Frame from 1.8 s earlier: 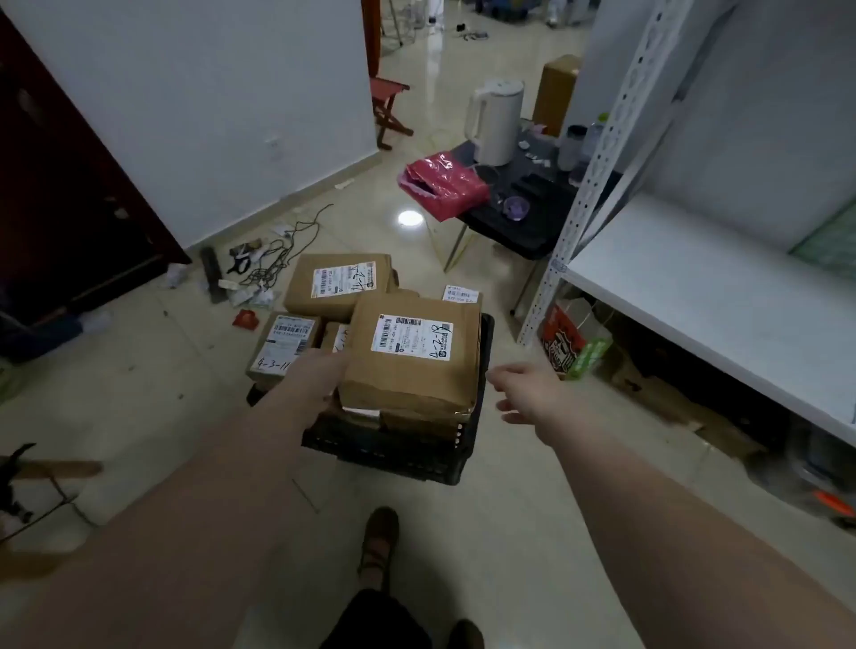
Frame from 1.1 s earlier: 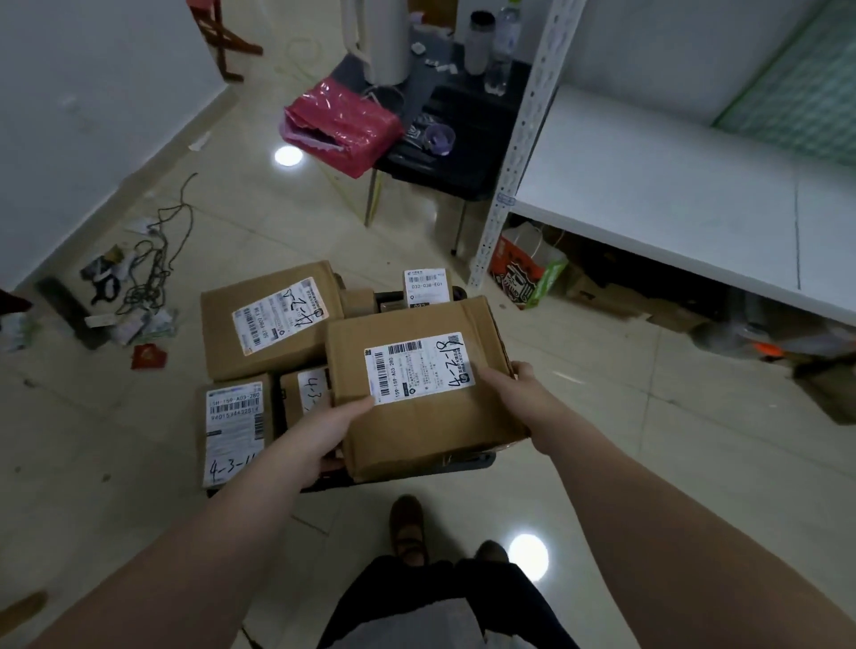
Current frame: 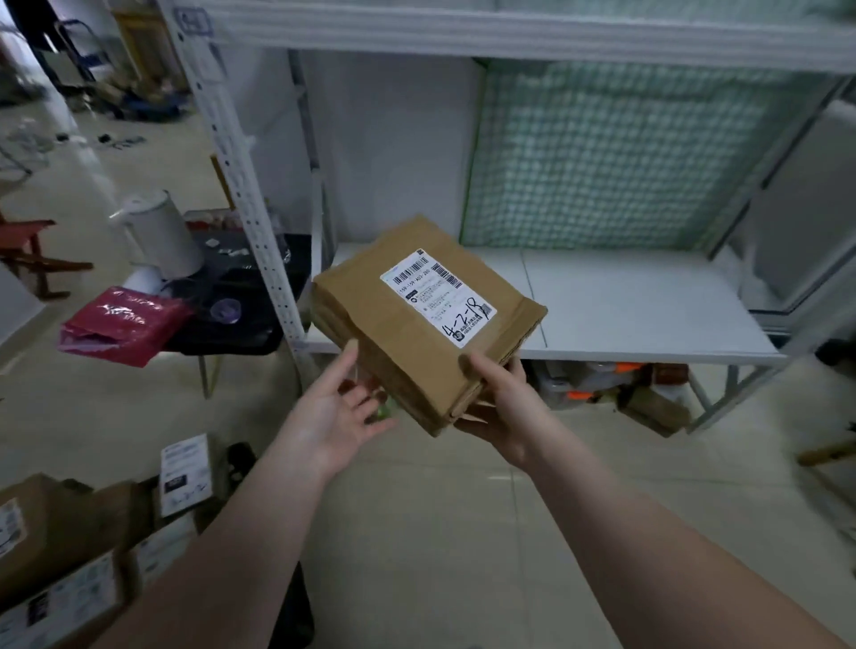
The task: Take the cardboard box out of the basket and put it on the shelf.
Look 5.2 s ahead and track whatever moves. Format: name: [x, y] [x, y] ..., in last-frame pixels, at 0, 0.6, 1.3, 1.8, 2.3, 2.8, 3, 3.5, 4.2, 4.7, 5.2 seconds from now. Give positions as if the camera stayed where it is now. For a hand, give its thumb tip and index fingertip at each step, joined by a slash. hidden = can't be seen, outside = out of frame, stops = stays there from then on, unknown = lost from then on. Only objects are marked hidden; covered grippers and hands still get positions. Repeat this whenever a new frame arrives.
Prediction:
large flat cardboard box marked 4-2-18: [425, 321] [600, 244] [723, 111] outside outside outside outside outside outside outside outside
left hand: [363, 345]/[372, 358] [553, 277]/[532, 254] [647, 144]/[645, 118] outside outside outside outside outside [286, 14]/outside [280, 22]/outside [281, 22]/outside
right hand: [461, 357]/[478, 347] [694, 250]/[716, 251] [760, 111]/[758, 107] outside outside outside outside outside outside [295, 30]/outside [286, 26]/outside

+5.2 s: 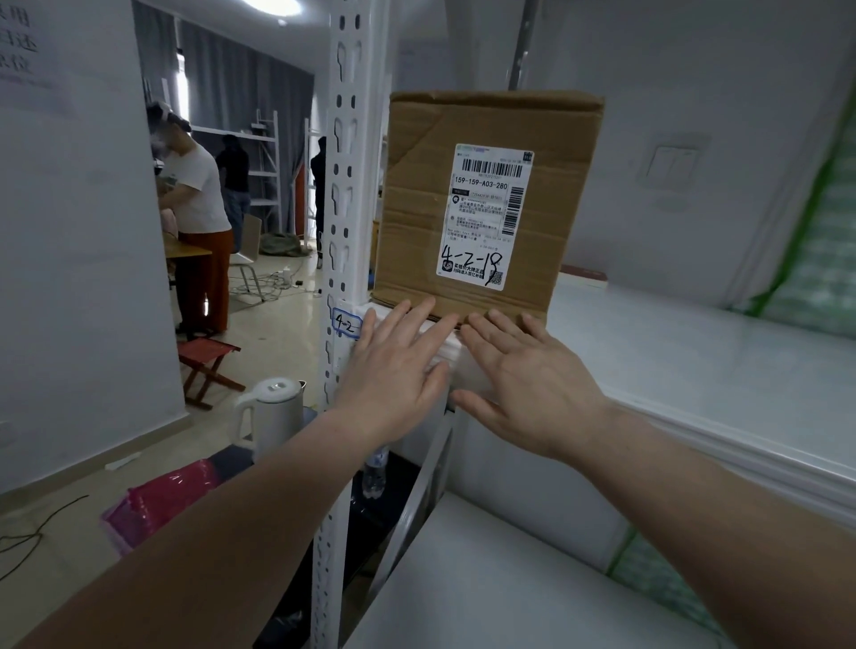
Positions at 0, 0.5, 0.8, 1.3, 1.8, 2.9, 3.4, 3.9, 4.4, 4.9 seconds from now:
large flat cardboard box marked 4-2-18: [484, 207] [516, 264] [516, 264] [516, 264] hidden hidden hidden hidden hidden hidden
left hand: [446, 360]/[452, 311] [392, 396]/[392, 391] [396, 600]/[386, 607] unknown
right hand: [445, 381]/[457, 311] [472, 420]/[482, 428] outside unknown

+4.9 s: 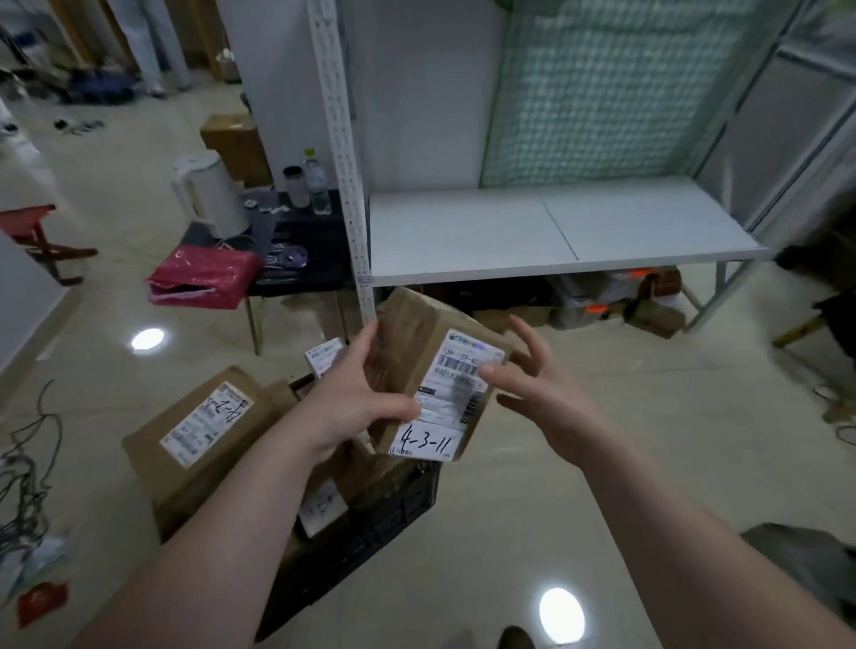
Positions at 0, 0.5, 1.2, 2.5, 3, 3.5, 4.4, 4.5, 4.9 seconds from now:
small cardboard box marked 4-3-11: [435, 375] [572, 338] [496, 205] [390, 249] [390, 246] stops
left hand: [425, 414]/[388, 310] [548, 374]/[540, 278] [486, 220]/[474, 157] [403, 293]/[386, 275] [410, 287]/[389, 271] [410, 283]/[386, 269] [406, 284]/[385, 270] [402, 284]/[387, 274] [403, 268]/[402, 270]
right hand: [476, 375]/[499, 317] [608, 349]/[578, 273] [512, 217]/[503, 187] [395, 266]/[398, 239] [404, 249]/[398, 239] [404, 247]/[400, 239] [404, 249]/[403, 241] [404, 250]/[403, 245] [427, 256]/[426, 260]

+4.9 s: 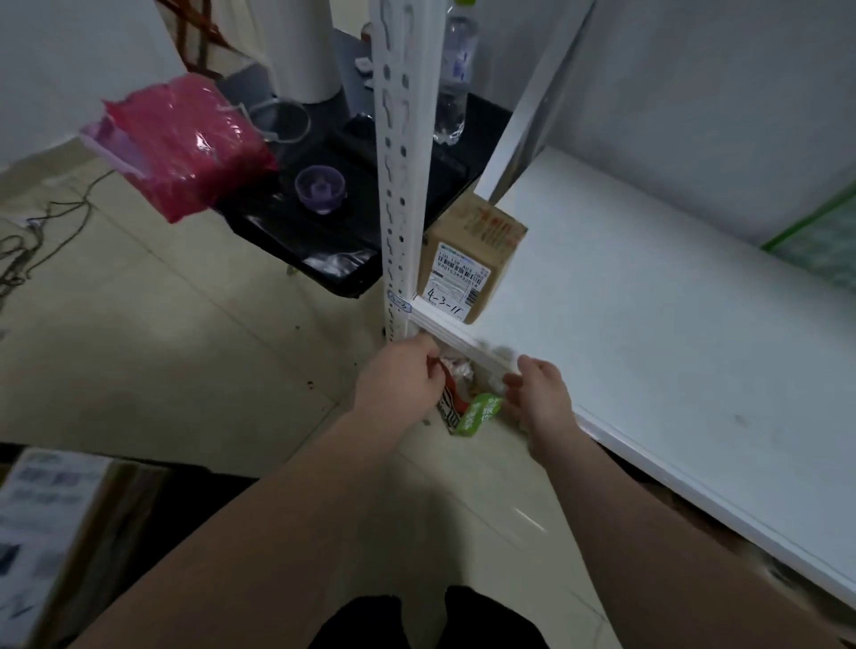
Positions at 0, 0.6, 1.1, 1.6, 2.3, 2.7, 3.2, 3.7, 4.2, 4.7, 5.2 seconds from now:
left hand: [437, 359]/[431, 363] [205, 543]/[147, 626] unknown
right hand: [517, 359]/[509, 365] [487, 561]/[470, 608] unknown

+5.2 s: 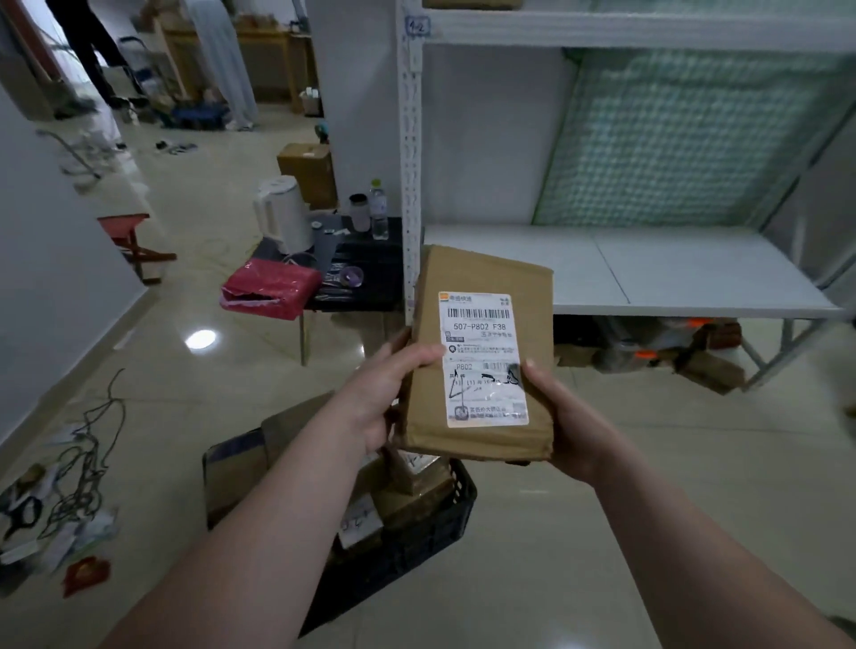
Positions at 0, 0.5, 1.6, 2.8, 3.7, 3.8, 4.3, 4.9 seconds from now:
medium cardboard box with orange-logo label: [479, 355] [690, 241] outside outside outside outside outside outside
left hand: [446, 348]/[446, 337] [672, 226]/[652, 237] outside [531, 25]/[512, 12] [528, 25]/[515, 19] [528, 24]/[515, 19] [524, 35]/[514, 20] [467, 168]/[464, 165]
right hand: [522, 369]/[484, 376] [749, 259]/[697, 251] outside outside outside outside outside [507, 134]/[513, 145]

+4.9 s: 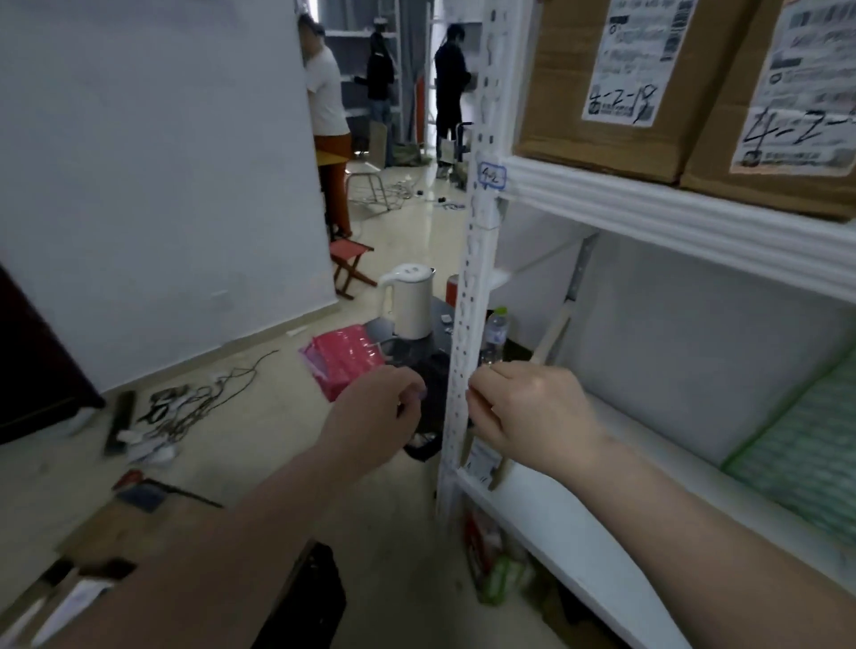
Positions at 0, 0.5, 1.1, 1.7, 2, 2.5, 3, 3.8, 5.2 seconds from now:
small cardboard box marked 070 and 4-3-5: hidden [95, 627] [95, 627] [82, 619] [86, 622] [12, 580] outside outside [477, 564]
left hand: [414, 391]/[424, 382] outside outside outside/[10, 589] [33, 620]/[75, 560] outside/[39, 532] outside outside [448, 560]/[468, 520]
right hand: [475, 383]/[492, 403] outside outside outside/[121, 555] outside/[130, 567] [45, 611]/[76, 518] outside/[62, 520] outside [458, 578]/[479, 555]

